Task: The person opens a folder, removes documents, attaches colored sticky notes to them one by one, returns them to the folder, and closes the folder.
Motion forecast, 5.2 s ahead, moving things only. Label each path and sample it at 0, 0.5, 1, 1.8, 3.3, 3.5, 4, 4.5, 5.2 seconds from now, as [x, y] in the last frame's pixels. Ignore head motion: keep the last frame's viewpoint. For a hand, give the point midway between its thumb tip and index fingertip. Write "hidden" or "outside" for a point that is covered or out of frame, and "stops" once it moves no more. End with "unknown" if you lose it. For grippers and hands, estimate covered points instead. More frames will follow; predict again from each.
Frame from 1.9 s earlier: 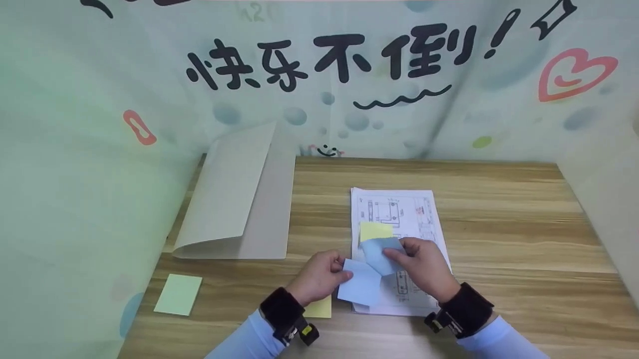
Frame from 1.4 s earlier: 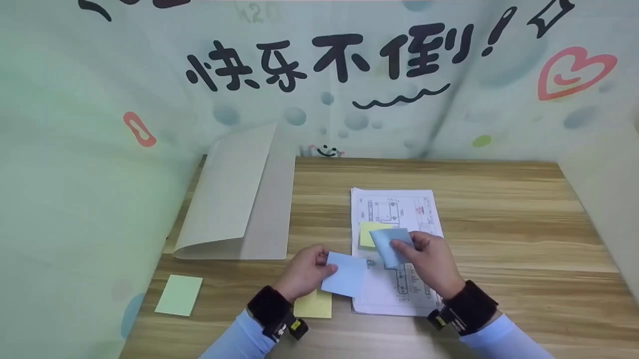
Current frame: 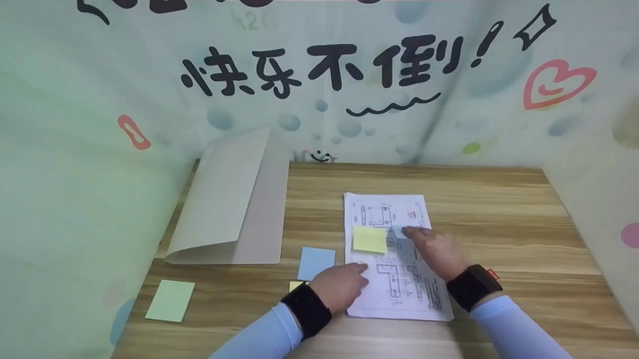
single blue sticky note: [402, 233] [399, 244] [393, 243] [396, 242] [405, 247] [405, 247] [405, 247] [405, 247] hidden
white technical drawing sheet: [393, 253] [393, 253] [393, 253] [393, 253] [393, 253] [391, 255] [392, 253] [392, 248] [329, 191]
left hand: [361, 278] [360, 278] [377, 246] [388, 236] [380, 289] [378, 304] [377, 301] [372, 276] [287, 198]
right hand: [408, 229] [395, 244] [394, 239] [394, 237] [408, 298] [410, 300] [410, 294] [415, 284] [412, 287]

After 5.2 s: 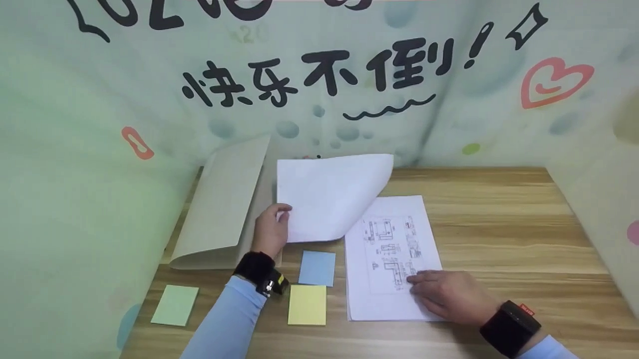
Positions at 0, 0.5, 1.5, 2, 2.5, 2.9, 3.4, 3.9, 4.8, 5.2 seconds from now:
white technical drawing sheet: [329, 195] [310, 197] [311, 204] stops
green sticky note pad: [175, 305] [175, 305] [175, 305] [181, 302] [201, 301] [231, 298] [308, 287] [362, 291] [364, 293] [367, 299]
left hand: [289, 204] [270, 202] [280, 238] [185, 288] [195, 284] [228, 272] [298, 262] [351, 266] stops
right hand: [414, 288] [414, 289] [414, 292] [413, 292] [413, 292] [413, 292] [410, 290] [357, 297] [361, 298] [366, 295]

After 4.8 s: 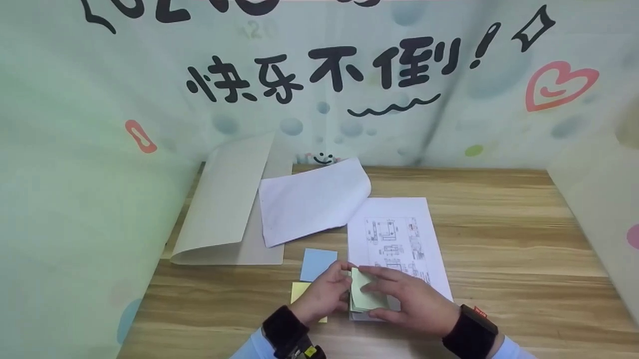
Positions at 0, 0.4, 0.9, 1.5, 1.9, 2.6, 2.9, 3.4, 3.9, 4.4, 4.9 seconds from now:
green sticky note pad: [367, 290] [371, 296] [374, 301] [369, 303] [361, 299] [272, 282] [264, 289] stops
single green sticky note: hidden [369, 285] [371, 284] [374, 280] [383, 268] [393, 257] [394, 253] [376, 240] [369, 248] stops
left hand: [354, 266] [355, 269] [360, 279] [360, 278] [351, 279] [263, 261] [254, 269] [347, 268] [358, 274] [355, 253] [357, 246]
right hand: [364, 296] [369, 292] [377, 286] [379, 272] [390, 257] [400, 248] [399, 244] [380, 235] [371, 246] [368, 251] [366, 249]

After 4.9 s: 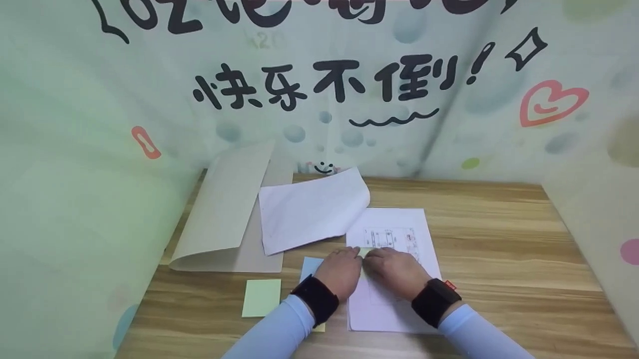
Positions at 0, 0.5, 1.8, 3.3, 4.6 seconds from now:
left hand: [355, 254] [357, 252] [354, 255] [356, 257] [367, 296]
right hand: [364, 257] [365, 252] [399, 277] [409, 309] [400, 295]

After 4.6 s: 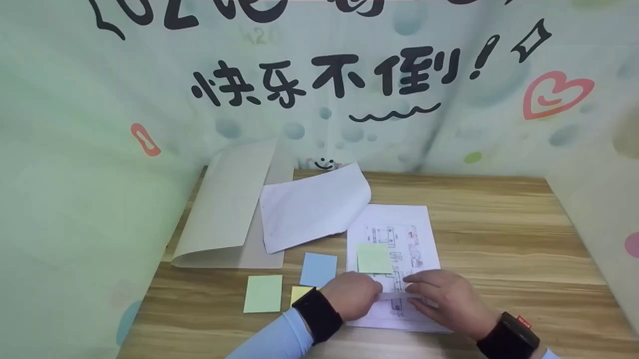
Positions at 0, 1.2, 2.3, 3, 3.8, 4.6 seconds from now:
white technical drawing sheet: [392, 255] [389, 247] [315, 202] [314, 204] stops
single green sticky note: [374, 258] [360, 246] hidden hidden hidden hidden
yellow sticky note pad: [301, 294] [301, 294] [301, 294] [301, 294] [309, 306] [324, 314]
left hand: [372, 292] [358, 258] [279, 212] [278, 222] [297, 293] [313, 297]

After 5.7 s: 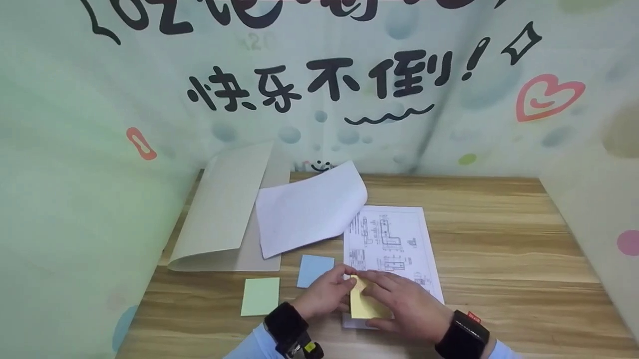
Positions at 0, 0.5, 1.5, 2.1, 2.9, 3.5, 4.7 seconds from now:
yellow sticky note pad: [367, 298] [367, 299] [372, 303] [367, 310] [352, 308] [312, 315] [322, 327]
single yellow sticky note: hidden [365, 293] [369, 288] [376, 287] [377, 273] [393, 255] [363, 253]
left hand: [358, 271] [356, 271] [360, 280] [356, 287] [341, 289] [306, 293] [358, 274]
right hand: [363, 302] [364, 300] [371, 290] [378, 275] [384, 260] [397, 246] [364, 256]

